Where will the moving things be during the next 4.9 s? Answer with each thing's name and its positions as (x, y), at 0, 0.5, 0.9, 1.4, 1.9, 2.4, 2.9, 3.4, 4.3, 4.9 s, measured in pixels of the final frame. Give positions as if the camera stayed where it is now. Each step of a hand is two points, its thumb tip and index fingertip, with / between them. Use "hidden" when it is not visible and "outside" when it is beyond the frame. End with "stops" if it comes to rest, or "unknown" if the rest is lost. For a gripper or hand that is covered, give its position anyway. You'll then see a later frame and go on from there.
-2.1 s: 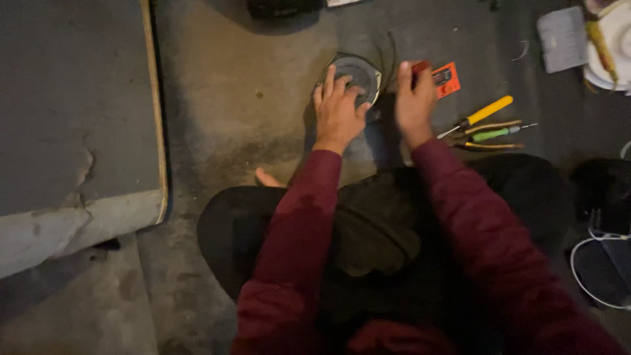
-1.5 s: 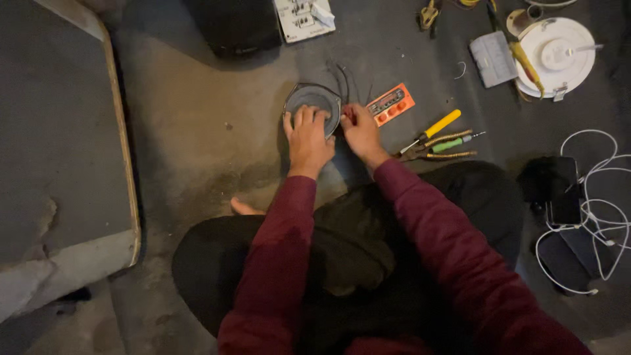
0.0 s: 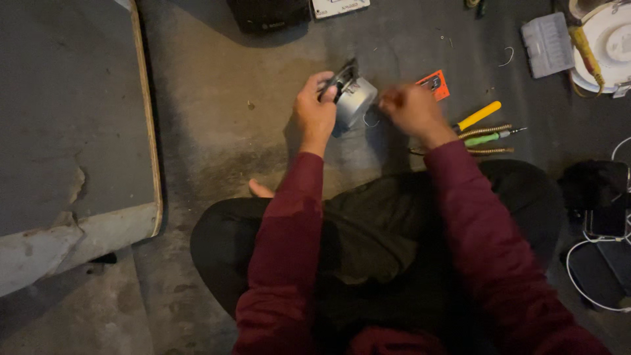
round speaker driver with white magnet: (350, 97) (334, 85) (301, 90) stops
red-handled screwdriver: (387, 102) (371, 141) (397, 92) (410, 82) (377, 107) (374, 105) (369, 106) (370, 106) (383, 98) (376, 106)
thin dark speaker wire: (376, 106) (388, 94) (369, 96) (373, 93) (359, 101) (356, 90) (349, 100) (348, 102) (356, 97) (360, 105)
left hand: (333, 90)/(329, 75) (311, 85)/(304, 77) (299, 101)/(271, 84) (359, 105)/(362, 98) (353, 111)/(351, 99) (351, 90)/(353, 82) (337, 82)/(342, 81) (297, 72)/(303, 69) (353, 102)/(350, 110) (357, 108)/(354, 109)
right hand: (382, 103)/(384, 94) (357, 157)/(367, 149) (375, 91)/(394, 109) (394, 75)/(402, 96) (361, 105)/(359, 105) (361, 104)/(357, 106) (356, 109)/(357, 111) (357, 109)/(358, 110) (364, 102)/(365, 94) (365, 111)/(372, 103)

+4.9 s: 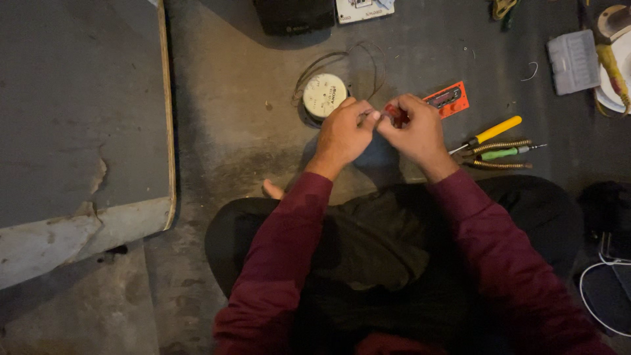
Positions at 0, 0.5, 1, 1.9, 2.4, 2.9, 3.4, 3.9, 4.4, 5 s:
red-handled screwdriver: (395, 113) (394, 113) (391, 112) (414, 99) (432, 89) (399, 105) (400, 103) (404, 102) (399, 107) (398, 101)
thin dark speaker wire: (379, 112) (378, 116) (377, 115) (381, 100) (384, 95) (375, 98) (375, 99) (382, 102) (382, 110) (375, 100)
left hand: (376, 115)/(372, 116) (376, 118)/(373, 119) (373, 117)/(369, 118) (373, 112)/(373, 108) (364, 111)/(369, 101) (369, 99)/(368, 101) (368, 103)/(369, 100) (375, 112)/(375, 106) (377, 114)/(375, 110) (369, 106)/(367, 103)
right hand: (383, 118)/(391, 111) (384, 119)/(393, 114) (384, 117)/(393, 111) (397, 95)/(402, 92) (415, 83)/(417, 84) (381, 103)/(387, 101) (386, 103)/(388, 98) (394, 102)/(395, 96) (395, 105)/(399, 99) (384, 104)/(388, 100)

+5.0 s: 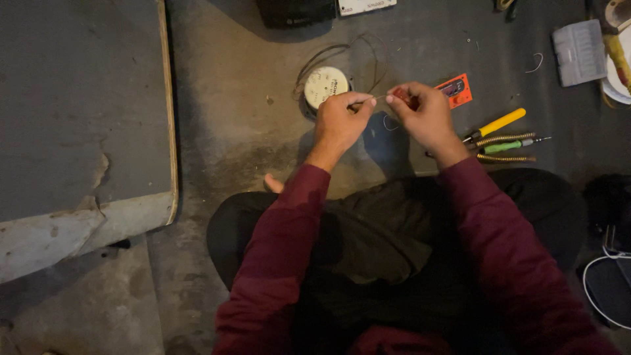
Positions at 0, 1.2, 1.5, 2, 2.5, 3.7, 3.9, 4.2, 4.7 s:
orange audio module panel: (452, 93) (452, 93) (452, 93) (452, 93) (452, 93) (452, 93) (433, 101) (410, 110) (384, 124)
red-handled screwdriver: (403, 97) (410, 88) (409, 90) (446, 78) (421, 86) (473, 85) (475, 85) (458, 87) (384, 140)
thin dark speaker wire: (380, 96) (382, 92) (381, 93) (382, 110) (389, 103) (372, 98) (374, 94) stops
left hand: (373, 102)/(371, 99) (371, 100)/(371, 97) (372, 101)/(372, 97) (381, 119)/(381, 117) (382, 111)/(380, 109) (366, 104)/(365, 103) (366, 101)/(365, 102) (364, 95)/(362, 95) (365, 104)/(366, 104)
right hand: (389, 99)/(392, 96) (405, 89)/(401, 87) (397, 92)/(396, 92) (441, 66)/(435, 71) (404, 83)/(404, 81) (440, 100)/(463, 88) (439, 97)/(475, 88) (430, 94)/(445, 85) (383, 147)/(386, 132)

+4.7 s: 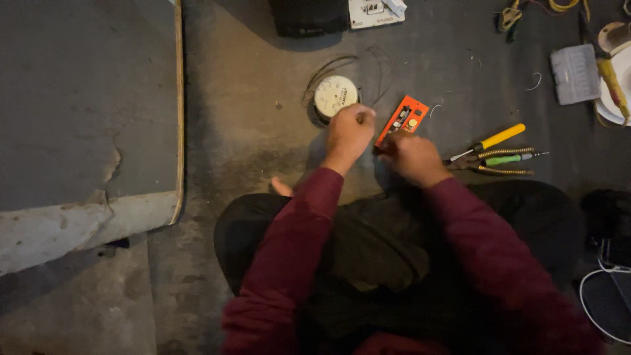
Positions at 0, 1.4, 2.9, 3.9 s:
orange audio module panel: (402, 122) (391, 118) (406, 74) (398, 67)
red-handled screwdriver: (386, 148) (416, 122) (437, 105) (431, 107)
thin dark speaker wire: (378, 102) (375, 115) stops
left hand: (370, 112)/(370, 112) (375, 137)/(376, 136) (368, 121)/(370, 121) (374, 122)/(373, 123)
right hand: (385, 154)/(388, 141) (405, 126)/(405, 121) (423, 105)/(423, 98) (418, 105)/(417, 99)

